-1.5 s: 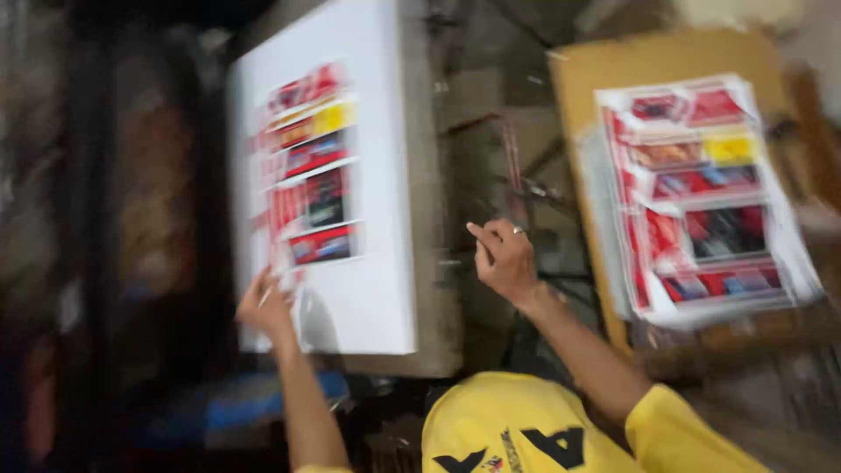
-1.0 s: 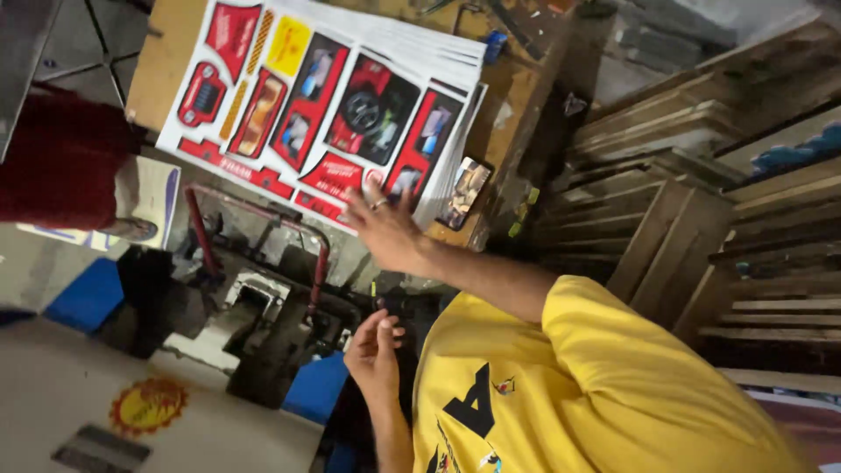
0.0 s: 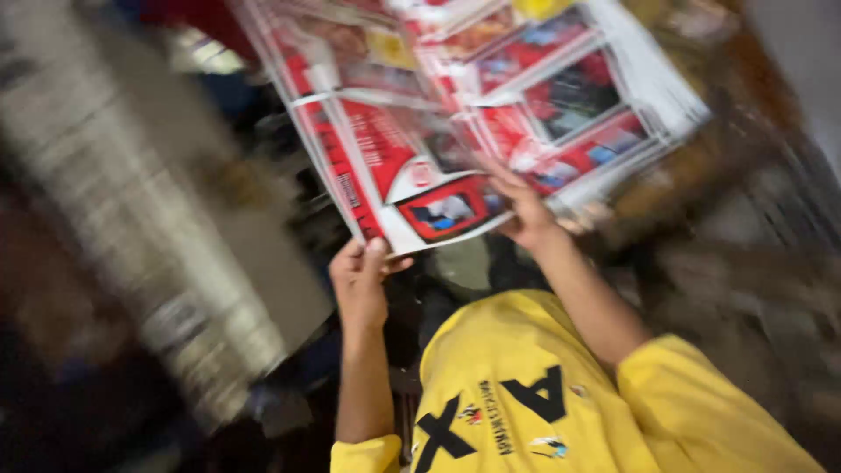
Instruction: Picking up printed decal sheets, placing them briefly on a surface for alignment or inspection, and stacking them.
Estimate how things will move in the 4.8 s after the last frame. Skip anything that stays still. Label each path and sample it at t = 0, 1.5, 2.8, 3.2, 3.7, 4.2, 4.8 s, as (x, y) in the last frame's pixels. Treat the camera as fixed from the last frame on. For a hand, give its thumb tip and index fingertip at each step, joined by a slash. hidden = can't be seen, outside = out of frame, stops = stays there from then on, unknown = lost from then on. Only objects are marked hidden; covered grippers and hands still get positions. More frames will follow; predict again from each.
red car decal sheet: (552, 66) (552, 66) (247, 143) (203, 184) hidden hidden hidden
red car decal sheet: hidden hidden (606, 51) (606, 51) (606, 51) (492, 79) (476, 75)
left hand: (366, 242)/(378, 230) (469, 284)/(467, 271) (283, 253)/(295, 251) (241, 265)/(249, 272) (360, 313)/(370, 304) (495, 236)/(505, 237) (488, 208)/(478, 186)
right hand: (490, 181)/(478, 156) (487, 221)/(486, 178) (378, 188)/(365, 158) (314, 216)/(293, 190) (514, 207)/(541, 163) (487, 219)/(486, 179) (581, 160)/(574, 129)

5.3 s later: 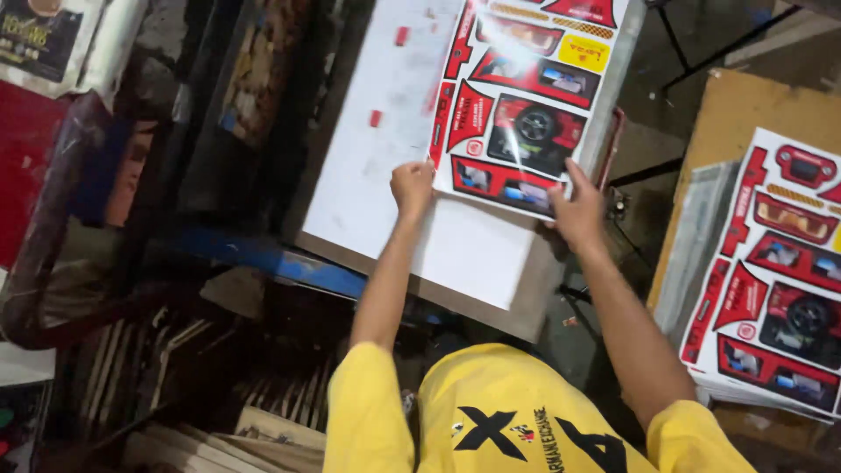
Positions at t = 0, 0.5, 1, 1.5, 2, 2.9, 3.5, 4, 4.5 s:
red car decal sheet: (528, 85) (447, 85) hidden hidden hidden outside hidden hidden hidden
red car decal sheet: (782, 269) (782, 269) (782, 269) (768, 284) (742, 256) (467, 87) hidden hidden hidden
red car decal sheet: hidden hidden hidden hidden (805, 287) (805, 287) (805, 287) (810, 297) (760, 240)
left hand: (430, 162)/(431, 174) (355, 160)/(347, 169) (609, 351)/(606, 358) (753, 388)/(739, 361) (748, 371)/(757, 341) (365, 156)/(360, 166) (618, 363)/(614, 350) (726, 376)/(725, 365) (688, 321)/(697, 311)
right hand: (556, 188)/(567, 162) (530, 211)/(529, 188) (676, 343)/(720, 317) (732, 353)/(750, 323) (741, 358)/(722, 349) (504, 188)/(515, 153) (661, 342)/(704, 314) (751, 378)/(778, 349) (708, 336)/(698, 336)

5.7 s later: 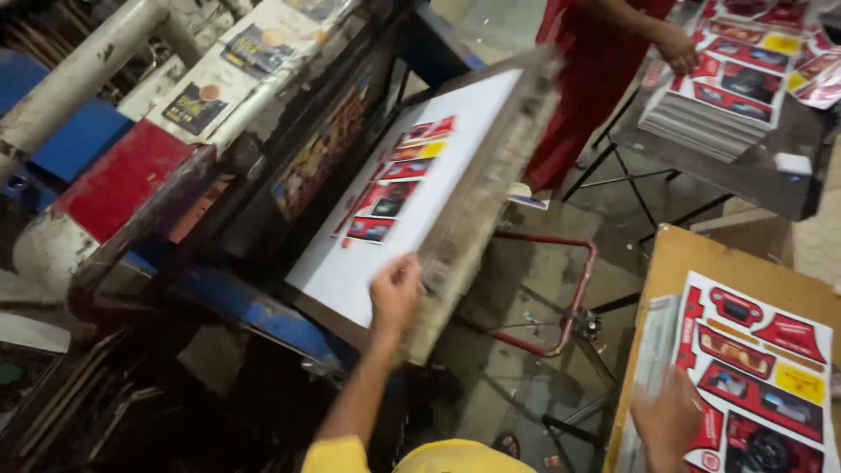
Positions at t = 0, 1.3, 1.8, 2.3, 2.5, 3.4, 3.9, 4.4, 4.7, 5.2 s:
red car decal sheet: (756, 388) (722, 381) (504, 195) (517, 149) (517, 149) (517, 149) (517, 149) (517, 149) hidden hidden
red car decal sheet: hidden (756, 397) (756, 397) (756, 397) (756, 397) (661, 328) (628, 334) (479, 224) (433, 210) hidden
left hand: (418, 268)/(420, 269) (673, 426)/(682, 415) (434, 233)/(432, 238) (368, 223)/(368, 221) (363, 257)/(367, 256) (630, 397)/(626, 387) (599, 383)/(600, 384) (394, 245)/(391, 255) (349, 249)/(339, 256) (516, 446)/(522, 429)
right hand: (639, 388)/(668, 368) outside/(708, 467) (533, 265)/(543, 250) (563, 300)/(560, 284) (598, 366)/(617, 350) (652, 412)/(668, 391) (668, 435)/(658, 406) (477, 294)/(495, 273) (468, 302)/(472, 279) (582, 445)/(634, 437)

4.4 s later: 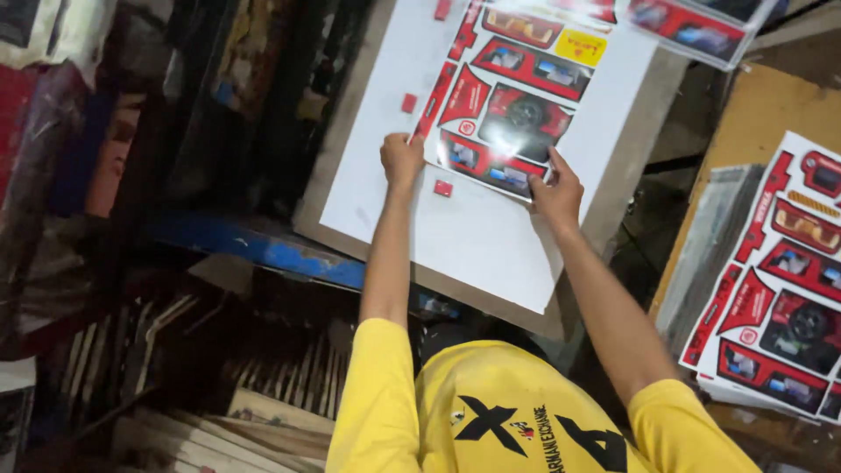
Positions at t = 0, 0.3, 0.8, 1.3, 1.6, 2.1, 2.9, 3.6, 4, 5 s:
red car decal sheet: (519, 85) (456, 78) hidden hidden hidden (531, 131) hidden hidden hidden hidden
red car decal sheet: (782, 276) (782, 276) (782, 276) (759, 262) (781, 242) (729, 188) (396, 126) stops
red car decal sheet: hidden hidden hidden hidden hidden (807, 309) (807, 309) (817, 312) (805, 325) (474, 122)
left hand: (418, 139)/(417, 152) (365, 155)/(355, 165) (612, 359)/(616, 339) (683, 349)/(672, 343) (719, 326)/(708, 317) (612, 275)/(615, 274) (351, 233)/(350, 227) (713, 436)/(703, 418) (741, 390)/(737, 394) (385, 167)/(379, 172)
right hand: (531, 183)/(552, 151) (531, 203)/(534, 175) (668, 329)/(731, 315) (706, 325)/(726, 310) (768, 340)/(776, 311) (739, 312)/(742, 279) (594, 294)/(598, 273) (719, 368)/(743, 343) (789, 413)/(824, 401) (502, 210)/(513, 183)

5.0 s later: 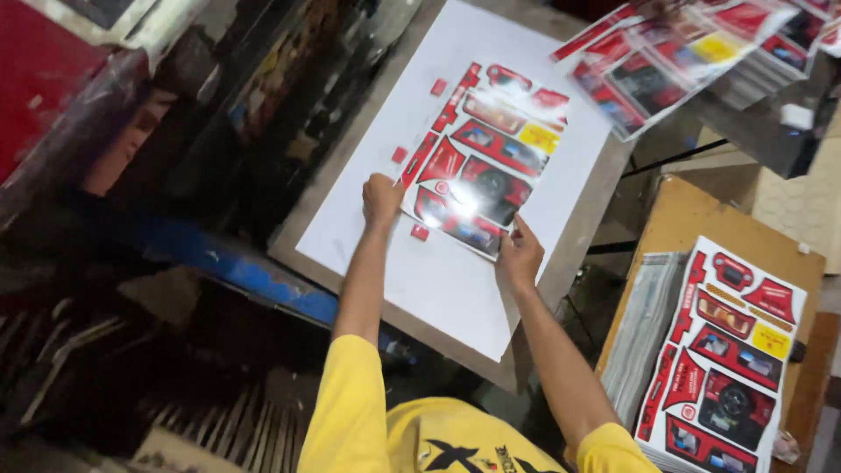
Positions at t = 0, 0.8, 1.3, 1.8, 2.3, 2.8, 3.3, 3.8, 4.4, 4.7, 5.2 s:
red car decal sheet: (486, 160) hidden hidden hidden (597, 177) hidden hidden hidden hidden hidden hidden
red car decal sheet: (725, 361) (725, 361) (711, 357) (707, 337) (492, 187) (440, 156) hidden hidden (545, 243) hidden hidden
red car decal sheet: hidden hidden hidden (722, 378) (722, 378) (722, 378) (722, 378) (691, 373) (626, 299) (522, 217) (457, 189)
left hand: (402, 184)/(394, 189) (569, 410)/(567, 399) (619, 402)/(618, 417) (681, 397)/(677, 372) (408, 216)/(405, 225) (358, 214)/(355, 214) (545, 415)/(547, 410) (619, 427)/(615, 432) (584, 371)/(582, 365) (442, 260)/(439, 273) (370, 238)/(356, 240)
right hand: (507, 236)/(520, 214) (626, 376)/(661, 358) (636, 407)/(654, 380) (688, 415)/(676, 386) (503, 269)/(522, 243) (571, 324)/(572, 301) (616, 399)/(634, 381) (664, 450)/(682, 426) (660, 396)/(655, 369) (550, 311)/(553, 294) (549, 333)/(550, 313)

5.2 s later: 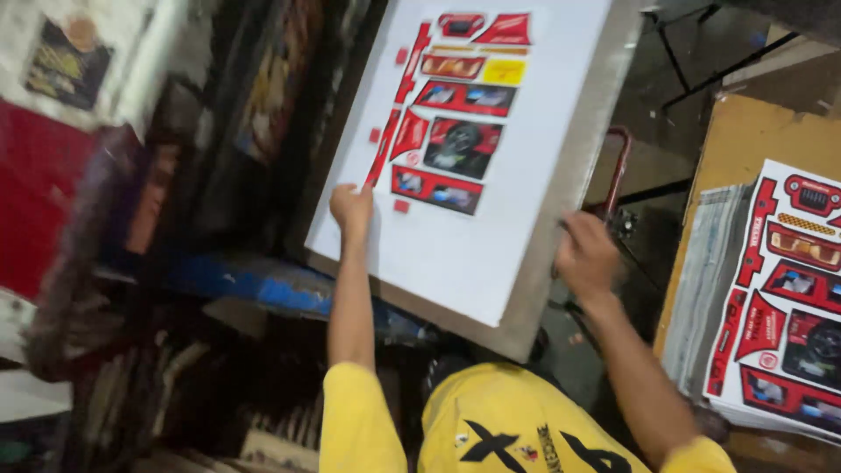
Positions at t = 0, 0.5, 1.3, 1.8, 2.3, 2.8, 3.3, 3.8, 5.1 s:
red car decal sheet: (453, 112) hidden hidden (522, 174) hidden hidden hidden hidden hidden
red car decal sheet: (786, 296) (786, 296) (756, 269) (631, 188) (564, 157) hidden hidden hidden hidden
red car decal sheet: hidden hidden outside outside outside outside (830, 290) outside (564, 155)
left hand: (372, 184)/(360, 190) (603, 324)/(605, 338) (772, 348)/(769, 325) (552, 271)/(554, 280) (469, 212)/(462, 224) (539, 322)/(535, 305) (689, 367)/(679, 365) (798, 336)/(786, 317) (499, 267)/(499, 256)
right hand: (572, 234)/(568, 212) (704, 330)/(720, 320) (756, 374)/(772, 360) (700, 295)/(693, 266) (619, 251)/(626, 228) (725, 335)/(755, 319) (701, 343)/(711, 322) (805, 354)/(836, 339) (731, 334)/(746, 316)

